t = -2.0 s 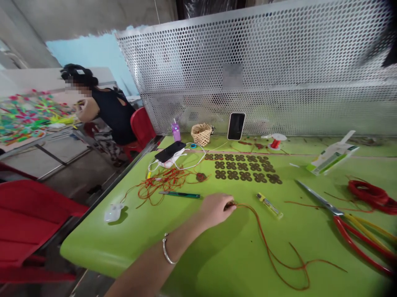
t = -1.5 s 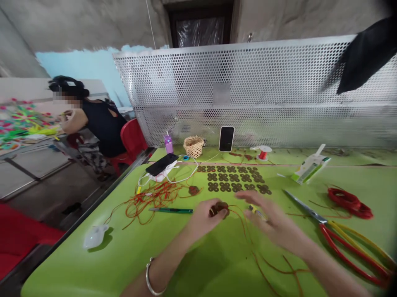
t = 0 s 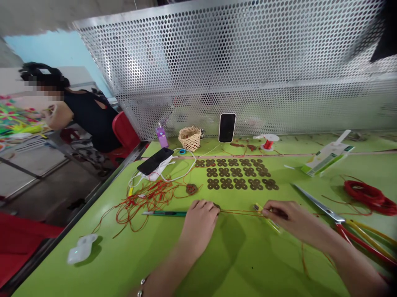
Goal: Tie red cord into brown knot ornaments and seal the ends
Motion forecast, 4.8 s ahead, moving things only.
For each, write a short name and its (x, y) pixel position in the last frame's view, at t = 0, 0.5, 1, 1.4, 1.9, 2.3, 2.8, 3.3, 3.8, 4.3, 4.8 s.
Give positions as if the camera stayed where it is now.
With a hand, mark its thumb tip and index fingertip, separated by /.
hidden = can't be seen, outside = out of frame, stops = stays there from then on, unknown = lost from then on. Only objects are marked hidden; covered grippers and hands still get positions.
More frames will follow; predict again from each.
brown knot ornament: (216, 208) (218, 211) (214, 212) (220, 218) (226, 219) (226, 220) (225, 220) (224, 220) (224, 218) (221, 218) (220, 219)
red cord strand: (245, 213) (279, 208) (275, 220) (290, 221) (289, 220) (290, 220) (292, 221) (288, 220) (287, 219) (251, 206) (261, 202)
left hand: (215, 215)/(220, 214) (215, 216)/(219, 217) (209, 209)/(213, 207) (219, 220)/(224, 218) (222, 222)/(223, 223) (222, 222)/(223, 224) (232, 219)/(234, 227) (233, 222)/(232, 228) (233, 222)/(232, 227) (230, 218)/(229, 226) (228, 220)/(226, 228)
right hand: (263, 212)/(266, 221) (337, 204)/(333, 201) (353, 186)/(354, 200) (247, 220)/(240, 215) (234, 219)/(229, 218) (232, 217)/(230, 220) (237, 219)/(231, 220) (239, 219)/(236, 220) (241, 215)/(241, 220) (266, 200)/(266, 203) (256, 219)/(251, 216)

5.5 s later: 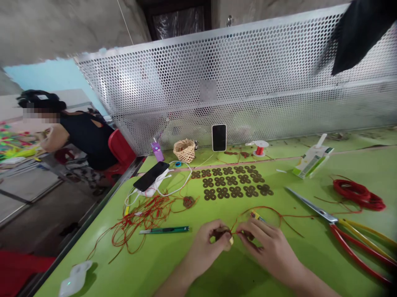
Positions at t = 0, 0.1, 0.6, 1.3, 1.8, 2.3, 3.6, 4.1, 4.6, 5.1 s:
brown knot ornament: (223, 236) (222, 233) (225, 235) (231, 240) (230, 242) (225, 238) (233, 251) (234, 250) (230, 246) (227, 238)
red cord strand: (256, 208) (255, 208) (263, 209) (263, 209) (264, 209) (262, 210) (262, 210) (263, 210) (252, 211) (247, 210)
left hand: (231, 235)/(230, 242) (232, 235)/(231, 242) (234, 237)/(236, 243) (238, 237)/(236, 236) (237, 241)/(237, 238) (232, 231)/(228, 231) (243, 244)/(237, 243) (241, 244)/(239, 241) (236, 234)/(233, 233) (231, 229)/(226, 227)
right hand: (242, 232)/(237, 235) (244, 232)/(240, 233) (243, 233)/(237, 234) (244, 234)/(233, 232) (243, 238)/(232, 238) (246, 244)/(239, 249) (237, 223)/(237, 227) (236, 229)/(231, 229) (239, 243)/(231, 248) (241, 248)/(231, 243)

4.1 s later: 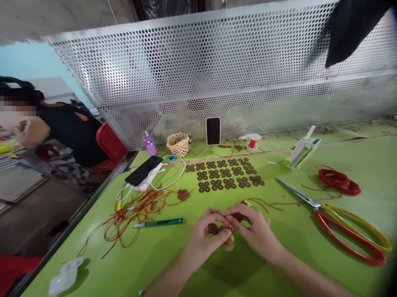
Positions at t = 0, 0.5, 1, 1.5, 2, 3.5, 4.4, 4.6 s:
brown knot ornament: (227, 238) (223, 234) (220, 227) (218, 225) (216, 224) (226, 240) (226, 237) (229, 244)
red cord strand: (254, 200) (244, 201) (239, 200) (242, 202) (240, 201) (241, 198) (242, 197) (243, 202)
left hand: (233, 232)/(231, 230) (228, 223)/(226, 222) (224, 219)/(219, 217) (220, 215)/(217, 213) (221, 221)/(225, 219) (232, 235)/(232, 237) (229, 232)/(232, 234) (232, 233)/(234, 237)
right hand: (229, 219)/(224, 219) (232, 231)/(224, 237) (233, 235)/(224, 232) (230, 228)/(227, 234) (233, 232)/(229, 237) (235, 237)/(232, 237) (239, 230)/(233, 231) (237, 232)/(236, 232)

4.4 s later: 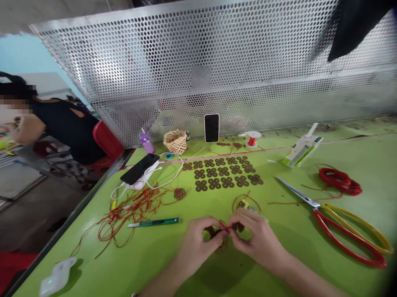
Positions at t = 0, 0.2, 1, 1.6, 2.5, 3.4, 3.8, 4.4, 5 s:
brown knot ornament: (221, 239) (224, 247) (218, 241) (208, 222) (203, 217) (205, 223) (201, 223) (198, 217) (198, 214)
red cord strand: (239, 197) (240, 202) (241, 211) (227, 207) (226, 212) (224, 218) (226, 204) (225, 219) (229, 220)
left hand: (225, 233)/(228, 236) (228, 235)/(229, 239) (229, 229)/(223, 234) (213, 211)/(212, 211) (206, 208)/(206, 206) (212, 212)/(209, 212) (206, 211)/(206, 213) (207, 208)/(203, 207) (203, 206)/(199, 203)
right hand: (235, 231)/(229, 233) (233, 234)/(232, 234) (273, 179)/(276, 193) (246, 197)/(241, 186) (228, 238)/(229, 242) (220, 202)/(224, 211) (228, 199)/(232, 212) (229, 205)/(234, 216) (236, 219)/(231, 174)

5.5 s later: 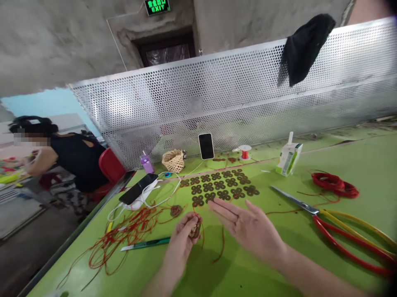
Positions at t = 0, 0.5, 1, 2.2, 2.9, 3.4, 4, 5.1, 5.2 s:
brown knot ornament: (195, 229) (203, 237) (208, 244) (211, 247) (220, 256) (228, 265) (221, 258) (208, 249) (210, 248)
red cord strand: (222, 231) (222, 224) (220, 225) (221, 224) (220, 222) (220, 222) (223, 224) (224, 237) (225, 237)
left hand: (200, 218)/(196, 217) (209, 225)/(208, 229) (215, 230)/(213, 237) (215, 237)/(219, 243) (216, 254)/(228, 251) (224, 258)/(228, 250) (221, 246)/(225, 244) (213, 232)/(217, 240) (218, 233)/(220, 240)
right hand: (239, 201)/(219, 203) (244, 196)/(221, 196) (236, 211)/(221, 220) (220, 243)/(218, 239) (221, 242)/(219, 253) (221, 237)/(224, 254) (224, 237)/(229, 255) (223, 257)/(225, 277) (223, 266)/(230, 287)

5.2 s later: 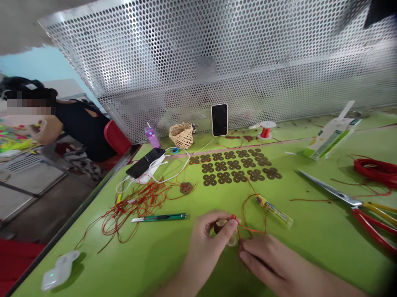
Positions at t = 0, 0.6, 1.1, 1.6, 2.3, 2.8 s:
brown knot ornament: (228, 233) (232, 246) (228, 243) (225, 241) (232, 250) (228, 242)
red cord strand: (246, 223) (247, 215) (247, 223) (247, 224) (251, 230) (249, 227)
left hand: (239, 220)/(238, 225) (246, 241)/(250, 248) (240, 241)/(245, 247) (239, 239)/(242, 244) (249, 252)/(252, 257) (240, 238)/(246, 244)
right hand: (243, 254)/(250, 274) (256, 235)/(266, 260) (256, 218)/(248, 223) (247, 234)/(242, 239) (261, 250)/(253, 251) (253, 237)/(247, 236)

